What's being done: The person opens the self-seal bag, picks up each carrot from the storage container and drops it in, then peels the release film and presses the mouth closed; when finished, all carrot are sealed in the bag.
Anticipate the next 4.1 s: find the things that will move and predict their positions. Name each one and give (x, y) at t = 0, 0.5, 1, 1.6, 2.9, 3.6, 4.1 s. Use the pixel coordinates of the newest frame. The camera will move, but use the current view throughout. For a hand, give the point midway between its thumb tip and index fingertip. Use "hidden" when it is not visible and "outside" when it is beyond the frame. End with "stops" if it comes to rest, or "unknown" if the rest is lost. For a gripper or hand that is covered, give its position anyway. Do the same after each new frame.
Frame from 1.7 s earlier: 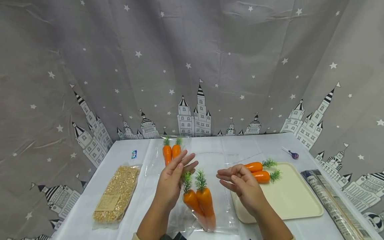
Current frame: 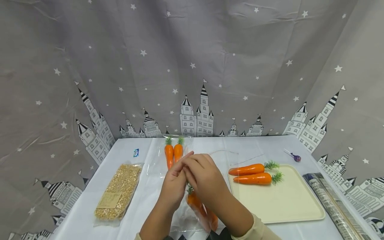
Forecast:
right hand: (177, 165) (179, 165) (182, 164) (183, 163) (186, 163) (193, 156) (201, 150)

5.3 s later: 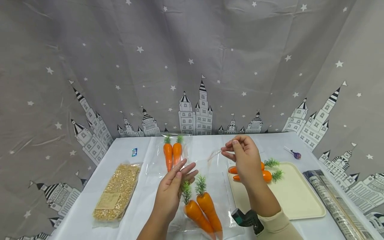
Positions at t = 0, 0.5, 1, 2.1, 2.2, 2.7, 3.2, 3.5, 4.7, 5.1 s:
thin clear release film strip: (215, 154) (226, 151) (233, 150) (249, 151) (252, 151) (255, 150) (255, 150) (255, 151) (249, 157) (249, 157)
right hand: (225, 141) (237, 138) (247, 137) (275, 133) (277, 133) (282, 133) (280, 133) (279, 135) (270, 146) (265, 145)

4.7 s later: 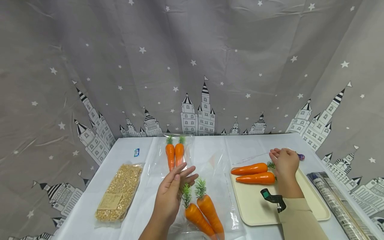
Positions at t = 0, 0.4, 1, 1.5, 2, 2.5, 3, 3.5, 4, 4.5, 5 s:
right hand: (274, 147) (268, 146) (269, 148) (272, 146) (275, 141) (275, 136) (243, 146) (217, 167) (223, 164) (223, 164) (223, 161)

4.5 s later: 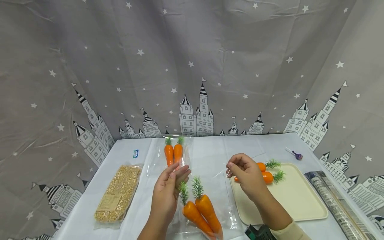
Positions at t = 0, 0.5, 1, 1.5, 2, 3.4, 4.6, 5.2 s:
clear self-seal bag with two carrots: (204, 199) (205, 199) (206, 198) (208, 199) (207, 200) (210, 203) stops
left hand: (170, 166) (171, 168) (173, 169) (172, 170) (170, 173) (175, 174) (181, 175) (183, 178)
right hand: (221, 164) (221, 160) (223, 159) (225, 158) (226, 163) (227, 165) (229, 162) (215, 164)

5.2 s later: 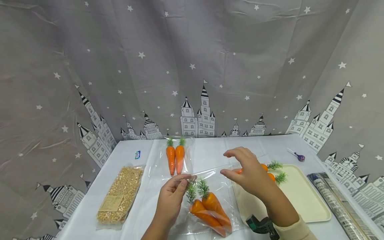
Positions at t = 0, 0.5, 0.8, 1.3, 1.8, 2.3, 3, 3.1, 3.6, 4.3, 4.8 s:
left hand: (182, 176) (184, 178) (186, 179) (185, 180) (183, 179) (180, 177) (180, 177) (179, 177) (181, 176) (192, 192) (199, 203)
right hand: (214, 164) (195, 175) (188, 179) (189, 181) (195, 181) (208, 180) (217, 180) (218, 179) (220, 178) (222, 173) (224, 171)

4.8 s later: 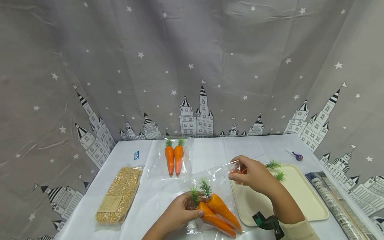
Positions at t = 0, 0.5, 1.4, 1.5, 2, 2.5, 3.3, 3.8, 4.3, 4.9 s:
clear self-seal bag with two carrots: (213, 203) (213, 203) (213, 199) (213, 198) (212, 193) (211, 190) (208, 171) (206, 159) (206, 156) (204, 153)
left hand: (198, 202) (195, 197) (192, 194) (192, 193) (194, 189) (194, 187) (191, 166) (190, 155) (188, 150) (187, 146)
right hand: (222, 170) (221, 192) (211, 199) (209, 198) (208, 189) (207, 185) (203, 167) (202, 157) (203, 152) (203, 151)

